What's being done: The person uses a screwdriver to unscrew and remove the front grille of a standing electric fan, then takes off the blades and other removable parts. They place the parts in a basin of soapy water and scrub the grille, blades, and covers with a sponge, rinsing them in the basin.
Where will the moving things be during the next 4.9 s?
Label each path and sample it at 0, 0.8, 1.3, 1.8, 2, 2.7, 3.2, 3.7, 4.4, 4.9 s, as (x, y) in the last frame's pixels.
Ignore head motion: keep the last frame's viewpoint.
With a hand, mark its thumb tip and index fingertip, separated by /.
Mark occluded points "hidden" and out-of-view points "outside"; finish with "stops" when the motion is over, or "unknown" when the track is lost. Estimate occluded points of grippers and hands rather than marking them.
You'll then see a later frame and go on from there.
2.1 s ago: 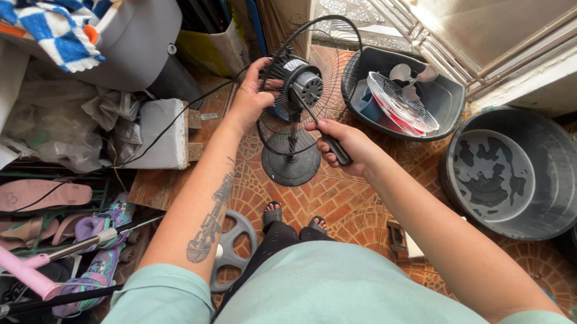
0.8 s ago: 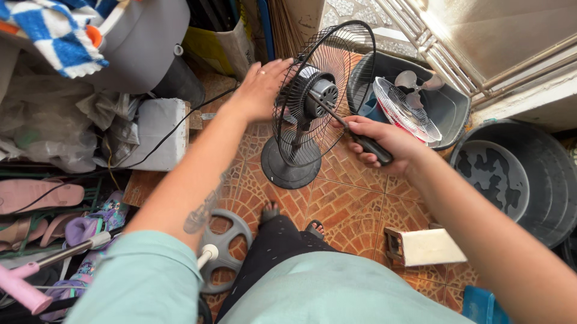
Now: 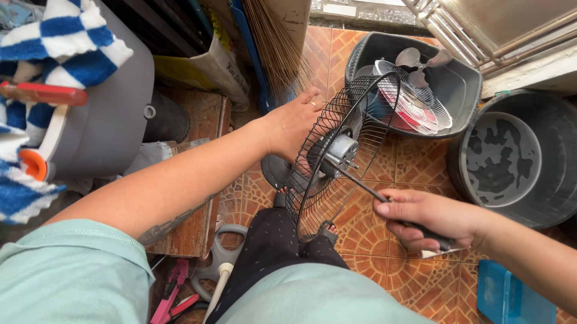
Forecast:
black-handled screwdriver: (388, 202) (386, 207) (385, 208) (381, 202) (376, 215) (379, 226) (379, 220) (398, 206) (381, 196) (280, 153)
left hand: (306, 178)/(339, 122) (314, 179)/(335, 125) (310, 180)/(328, 129) (311, 178)/(327, 130) (311, 176)/(332, 129) (308, 175)/(331, 129) (302, 181)/(332, 127) (310, 184)/(334, 136) (311, 178)/(336, 124) (329, 165)/(352, 99)
right hand: (382, 208)/(387, 218) (380, 221)/(378, 204) (386, 220)/(381, 198) (383, 219)/(384, 203) (370, 230)/(373, 230) (368, 238)/(374, 235) (367, 229)/(372, 230) (392, 227)/(384, 216) (407, 222)/(395, 203) (418, 75)/(393, 8)

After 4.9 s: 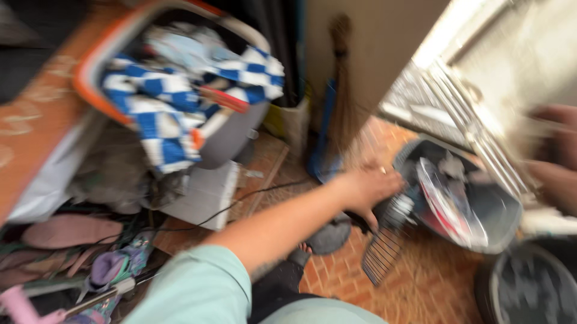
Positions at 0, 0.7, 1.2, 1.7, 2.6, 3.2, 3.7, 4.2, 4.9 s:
black standing fan: (379, 221) (367, 215) (367, 215) (356, 209) (362, 211) (370, 219) (377, 222) stops
black-handled screwdriver: (347, 202) (233, 84) stops
red-handled screwdriver: (216, 96) (217, 65) outside (432, 302) (430, 287) (436, 298) (432, 296) (452, 276) (453, 307)
left hand: (372, 230)/(409, 181) (307, 172)/(296, 174) (352, 229)/(392, 173) (324, 213)/(370, 184) (333, 216)/(377, 185) (349, 232)/(388, 195) (361, 223)/(386, 192) (368, 232)/(384, 189) (358, 241)/(382, 187)
right hand: (483, 173)/(472, 127) (231, 90)/(227, 80) (550, 194)/(538, 180) (440, 317)/(417, 287) (441, 292)/(416, 274) (445, 316)/(412, 281) (445, 322)/(432, 287) (493, 305)/(472, 274) (474, 309)/(438, 293)

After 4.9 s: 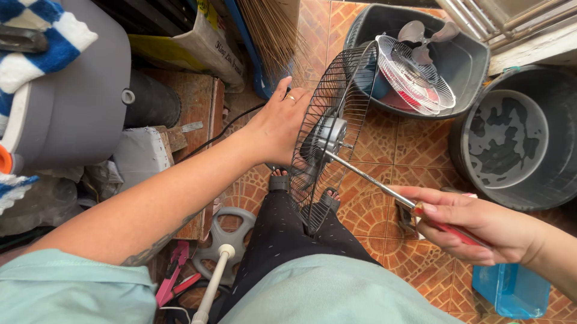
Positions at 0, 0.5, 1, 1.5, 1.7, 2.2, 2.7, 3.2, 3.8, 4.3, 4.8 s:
black standing fan: (323, 140) (317, 147) (316, 148) (315, 131) (312, 132) (309, 136) (306, 133) (304, 127) (305, 129) (309, 134) (302, 139)
red-handled screwdriver: (410, 205) (411, 197) (398, 193) (396, 165) (392, 177) (443, 181) (406, 174) (337, 116) (334, 124) (349, 154) (461, 10)
left hand: (305, 169)/(314, 99) (298, 170)/(321, 110) (298, 169)/(316, 116) (300, 162)/(312, 99) (293, 157)/(314, 98) (291, 163)/(311, 110) (286, 160)/(308, 108) (286, 158)/(314, 101) (294, 156)/(315, 100) (291, 161)/(313, 102) (273, 130)/(262, 69)
right hand: (428, 206)/(393, 197) (424, 224)/(418, 217) (436, 210)/(424, 199) (450, 184)/(425, 157) (411, 215)/(405, 175) (438, 204)/(438, 189) (382, 191)/(397, 187) (303, 142)/(332, 136) (305, 140)/(327, 141) (347, 144)/(356, 142) (432, 66)/outside

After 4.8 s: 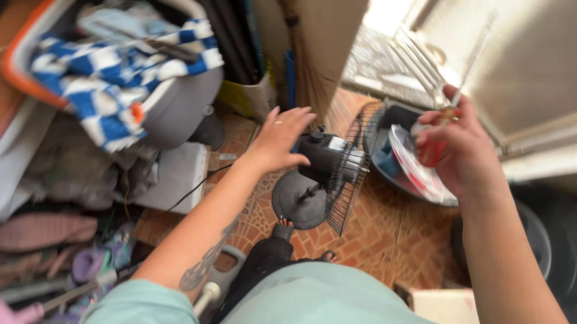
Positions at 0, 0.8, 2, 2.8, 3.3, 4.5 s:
red-handled screwdriver: (453, 103) (160, 73) hidden hidden hidden hidden
small white-topped wooden stool: (437, 304) (437, 304) (437, 304) (437, 304) (458, 318) hidden
left hand: (305, 163)/(310, 116) (217, 172)/(218, 180) (399, 206)/(398, 200) (347, 263)/(334, 258) (426, 184)/(425, 181) (405, 147)/(386, 142)
right hand: (433, 134)/(442, 95) (166, 84)/(144, 65) (464, 249)/(468, 235) (438, 296)/(432, 302) (438, 298)/(437, 297) (450, 170)/(454, 174)

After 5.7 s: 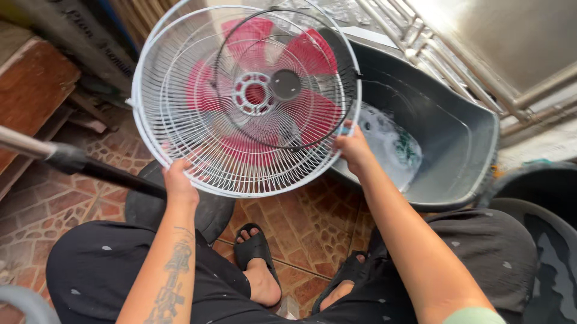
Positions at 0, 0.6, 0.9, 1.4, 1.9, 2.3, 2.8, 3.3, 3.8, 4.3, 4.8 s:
stack of white fan grilles with red blade: (251, 97) (214, 113) (213, 128) (204, 119) stops
small black wire fan grille: (285, 84) (200, 132) (187, 142) (187, 135) (196, 35) (350, 118) (371, 154) stops
silver three-blade fan propeller: (405, 99) (405, 99) (405, 99) (405, 99) (405, 99) (405, 99) (405, 99) (405, 99) (357, 60) (364, 72) (427, 21)
left hand: (189, 160)/(174, 139) (183, 185)/(184, 183) (206, 176)/(219, 175) (191, 145)/(202, 147) (215, 74)/(188, 84) (326, 118)/(318, 114) (367, 66)/(367, 36) (350, 85)/(336, 71) (356, 85)/(347, 68) (357, 87)/(343, 77) (352, 81)/(337, 67)
right hand: (330, 137)/(336, 115) (272, 104)/(280, 90) (260, 105)/(270, 89) (310, 136)/(316, 129) (360, 135)/(360, 134) (428, 136)/(432, 137) (400, 69)/(402, 74) (359, 71)/(356, 66) (358, 79)/(341, 70) (369, 80)/(367, 80) (442, 40)/(447, 37)

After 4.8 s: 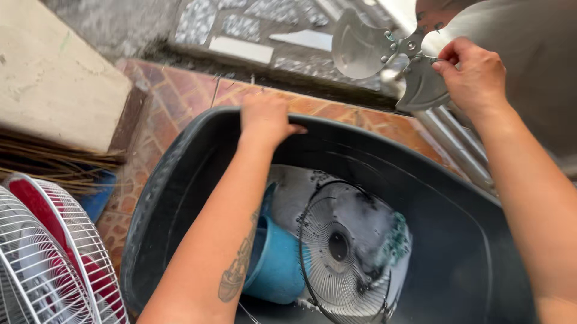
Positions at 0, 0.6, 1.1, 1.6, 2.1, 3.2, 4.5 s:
silver three-blade fan propeller: (411, 46) outside outside outside outside outside outside
left hand: (305, 134)/(280, 112) (356, 311)/(351, 254) outside (317, 301)/(331, 308) (340, 317)/(351, 309) (341, 321)/(327, 312) (268, 285)/(265, 273)
right hand: (434, 63)/(441, 59) (445, 305)/(447, 298) outside outside/(359, 323) outside outside (362, 286)/(351, 274)

